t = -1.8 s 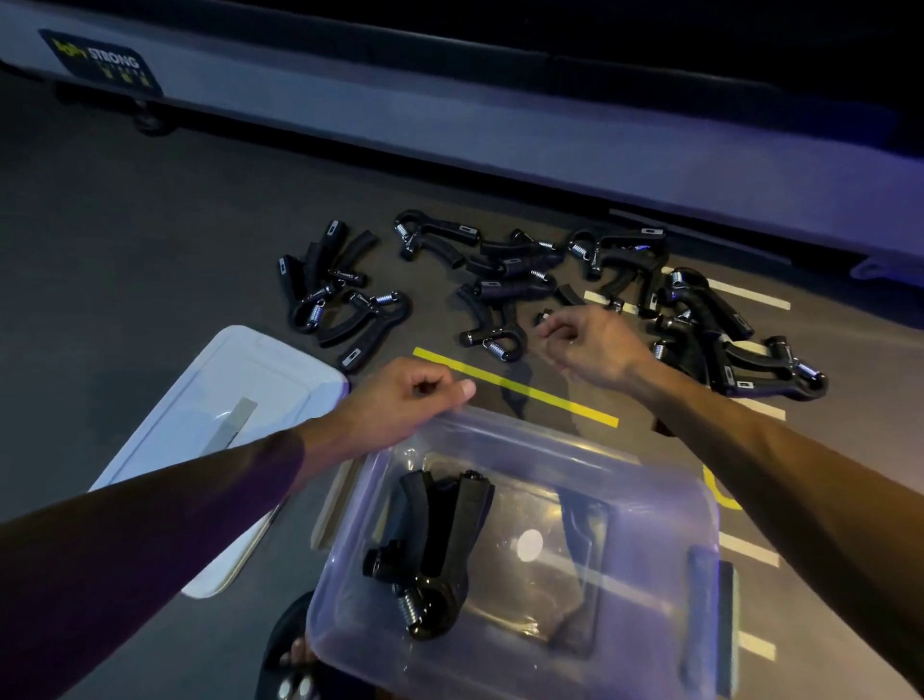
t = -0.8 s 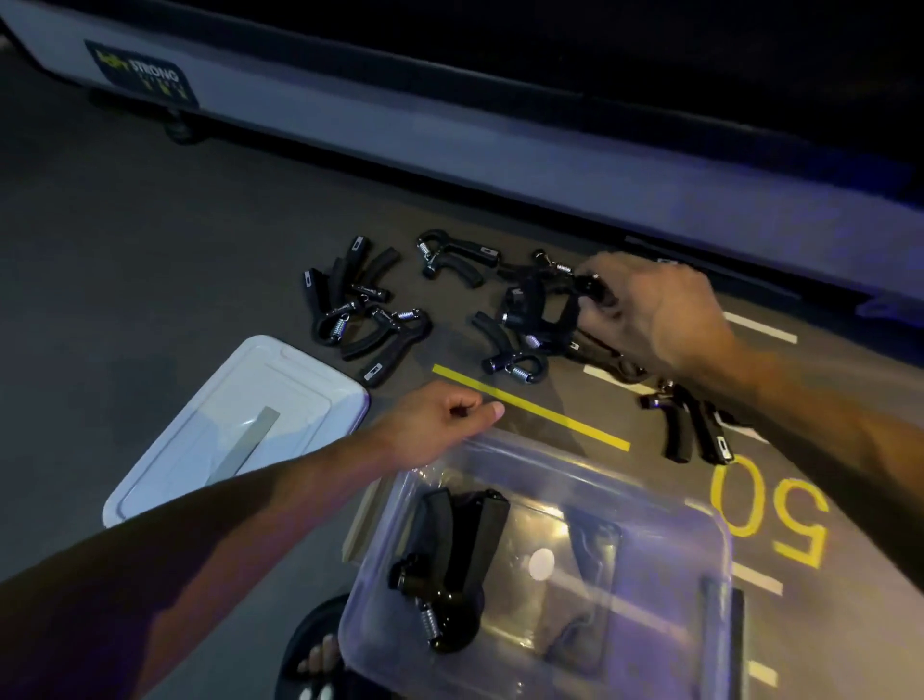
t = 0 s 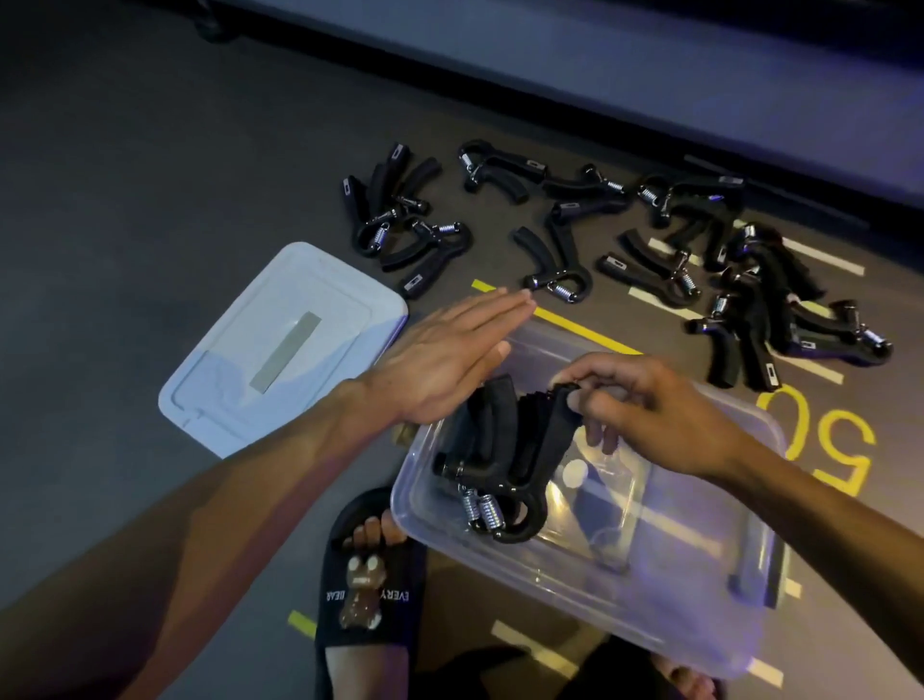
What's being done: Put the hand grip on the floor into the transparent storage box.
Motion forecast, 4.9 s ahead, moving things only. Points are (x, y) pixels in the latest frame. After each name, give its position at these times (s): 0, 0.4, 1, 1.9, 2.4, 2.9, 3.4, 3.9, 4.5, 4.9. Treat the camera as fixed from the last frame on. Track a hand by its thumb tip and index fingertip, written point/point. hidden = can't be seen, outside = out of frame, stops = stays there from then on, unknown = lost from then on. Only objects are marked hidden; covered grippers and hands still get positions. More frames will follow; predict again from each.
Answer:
black hand grip: (517, 465) (498, 464) stops
black hand grip: (430, 253) (430, 253) (430, 253) (430, 253) (437, 247) (455, 254) (592, 382) (632, 535) (565, 494) (563, 493)
left hand: (501, 344)/(525, 300) (505, 357)/(522, 303) (485, 380)/(506, 327) (430, 287)/(441, 279) (423, 287)/(420, 268) (451, 238)/(447, 205) (673, 257)/(635, 239) (552, 345)/(564, 324) (528, 334)/(544, 314) (528, 332)/(544, 313)
right hand: (571, 398)/(557, 392) (544, 401)/(534, 392) (539, 419)/(535, 389) (583, 294)/(574, 288) (569, 298)/(561, 296) (589, 279)/(579, 264) (611, 312)/(626, 274) (662, 495)/(665, 474) (606, 476)/(595, 458) (582, 498)/(580, 476)

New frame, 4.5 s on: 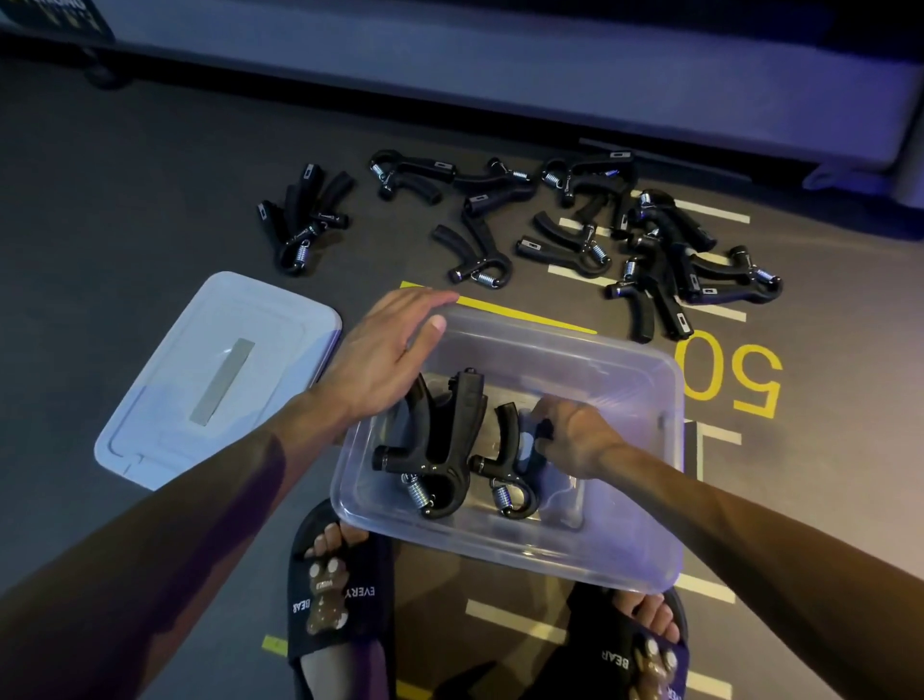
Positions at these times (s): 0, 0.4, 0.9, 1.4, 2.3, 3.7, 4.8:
black hand grip: (648, 297) (648, 297) (648, 297) (645, 292) (639, 282) (629, 222) (566, 377)
left hand: (437, 317)/(454, 297) (437, 315)/(453, 297) (436, 316)/(454, 297) (443, 284)/(460, 272) (452, 284)/(471, 275) (447, 263)/(462, 260) (488, 289)/(493, 295)
right hand: (545, 440)/(534, 426) (527, 465)/(525, 446) (526, 481)/(517, 469) (579, 293)/(579, 307) (631, 302)/(616, 289) (635, 228)/(632, 203) (616, 311)/(615, 306)

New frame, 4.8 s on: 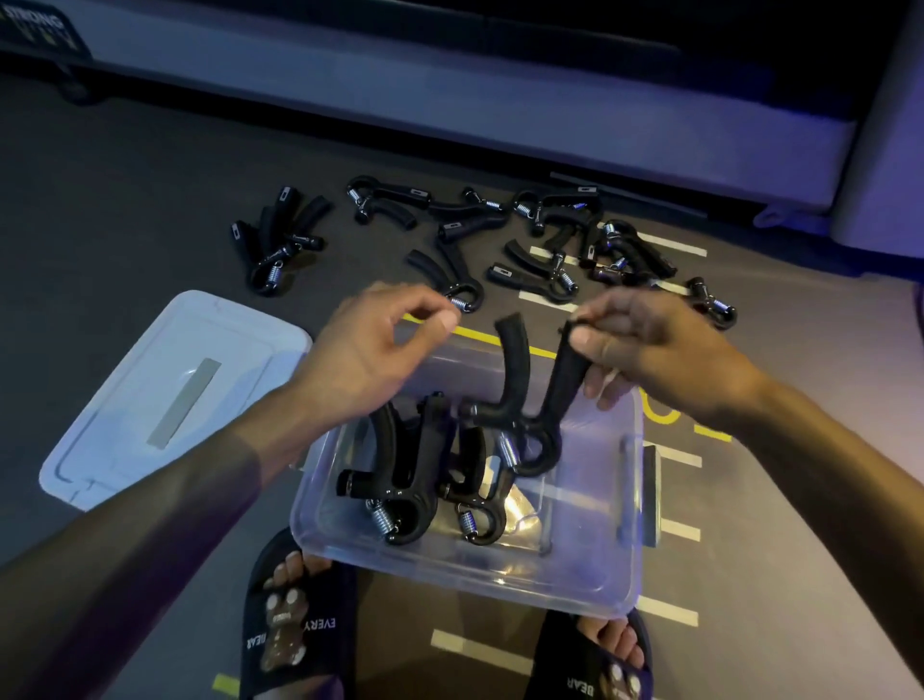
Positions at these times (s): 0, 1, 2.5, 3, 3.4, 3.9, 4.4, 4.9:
black hand grip: (528, 401) (483, 476) (479, 479) (480, 481) stops
left hand: (452, 315)/(458, 320) (417, 327)/(426, 333) (417, 328)/(426, 334) (418, 327)/(425, 334) (417, 326)/(425, 334) (417, 325)/(426, 333) (439, 293)/(448, 314) (444, 296)/(451, 319)
right hand: (575, 338)/(575, 333) (521, 434)/(518, 427) (499, 456)/(510, 430) (496, 455)/(507, 425) (496, 457)/(509, 429) (500, 458)/(511, 423) (592, 280)/(580, 282) (587, 317)/(590, 312)

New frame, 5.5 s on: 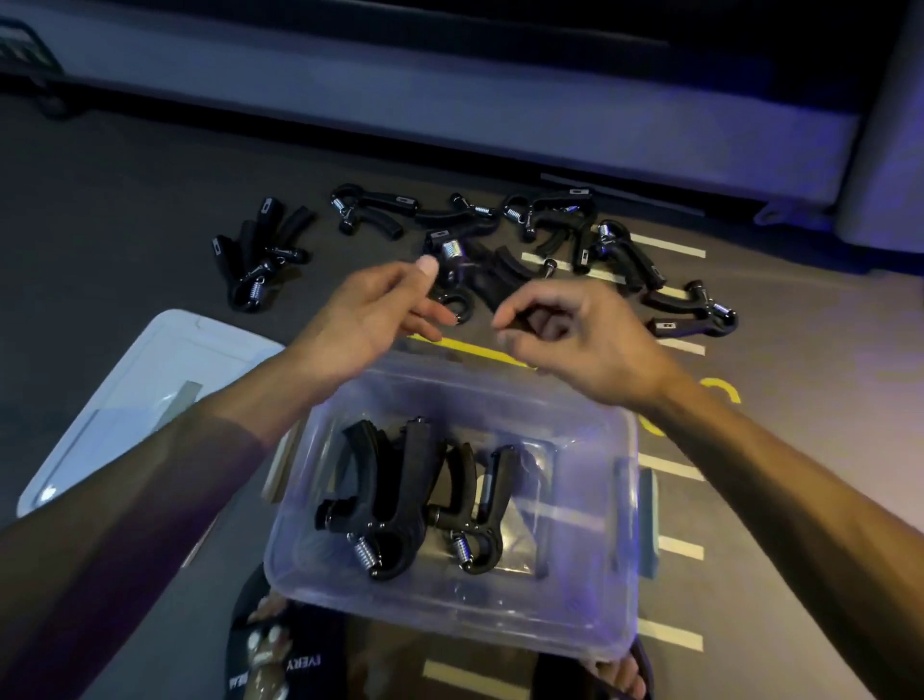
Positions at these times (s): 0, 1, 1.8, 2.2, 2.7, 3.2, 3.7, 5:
black hand grip: (494, 279) (509, 418) (474, 512) stops
left hand: (431, 258)/(443, 297) (461, 423)/(473, 390) (401, 355)/(407, 351) stops
right hand: (502, 340)/(501, 331) (541, 348)/(543, 375) (506, 457)/(504, 455) (499, 465)/(507, 447) (499, 459)/(508, 445) (498, 455)/(514, 448) (499, 457)/(511, 468) (500, 464)/(503, 469)

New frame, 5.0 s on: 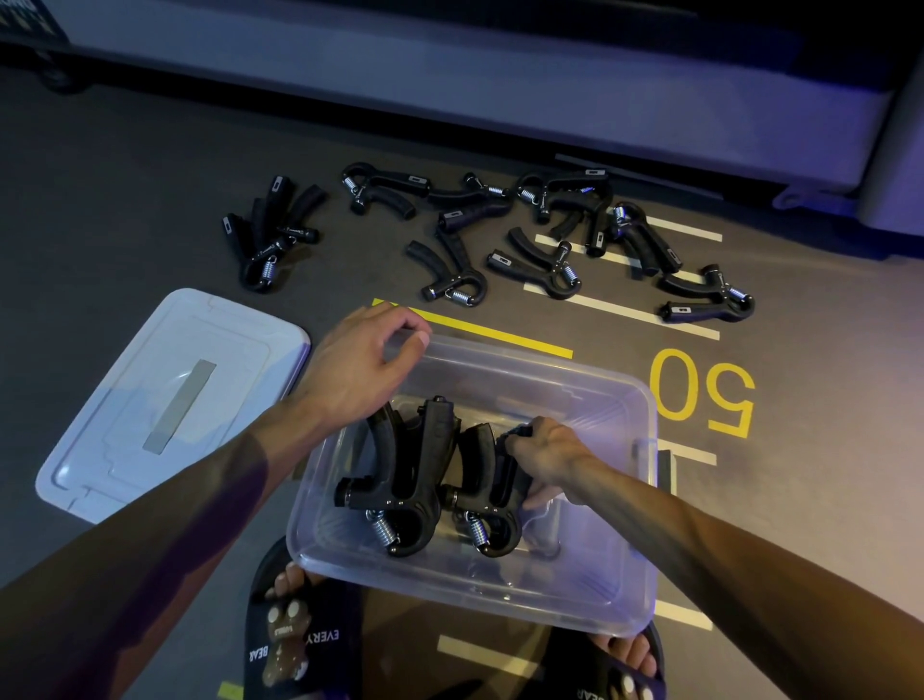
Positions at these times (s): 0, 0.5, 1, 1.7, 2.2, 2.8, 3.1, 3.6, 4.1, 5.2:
black hand grip: (534, 264) (534, 264) (534, 264) (534, 264) (534, 264) (534, 264) (534, 264) (534, 266) (545, 223) (527, 428)
left hand: (422, 333)/(427, 337) (422, 333)/(427, 337) (422, 331)/(427, 337) (423, 332)/(428, 336) (422, 332)/(428, 337) (422, 333)/(429, 337) (439, 319)/(440, 324) (438, 308)/(439, 319) (429, 278)/(437, 285) (483, 363)/(499, 357)
right hand: (515, 445)/(518, 451) (508, 443)/(510, 434) (509, 439)/(513, 437) (511, 437)/(523, 437) (508, 442)/(517, 435) (501, 451)/(522, 438) (521, 348)/(516, 358) (551, 308)/(563, 295) (565, 273)/(572, 262) (529, 344)/(509, 375)

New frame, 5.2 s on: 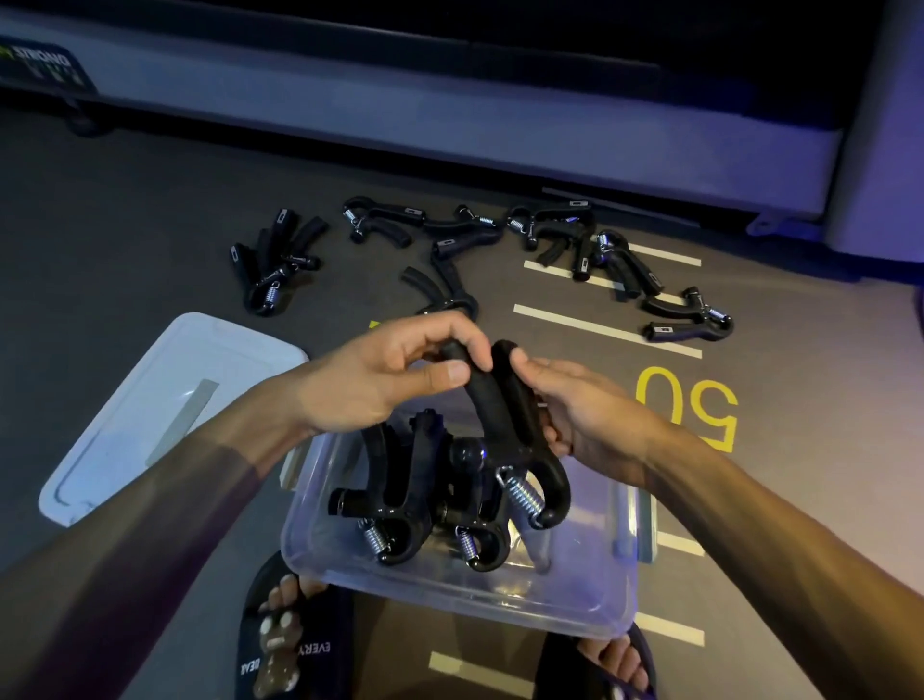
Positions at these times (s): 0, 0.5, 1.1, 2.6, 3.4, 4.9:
black hand grip: (508, 433) (520, 495) (480, 508) stops
left hand: (465, 371)/(481, 366) (428, 333)/(449, 312) (422, 351)/(433, 353) stops
right hand: (509, 354)/(491, 383) (535, 426)/(551, 438) (514, 454)/(516, 460) (501, 463)/(534, 442) (501, 461)/(530, 445) (490, 461)/(514, 457)

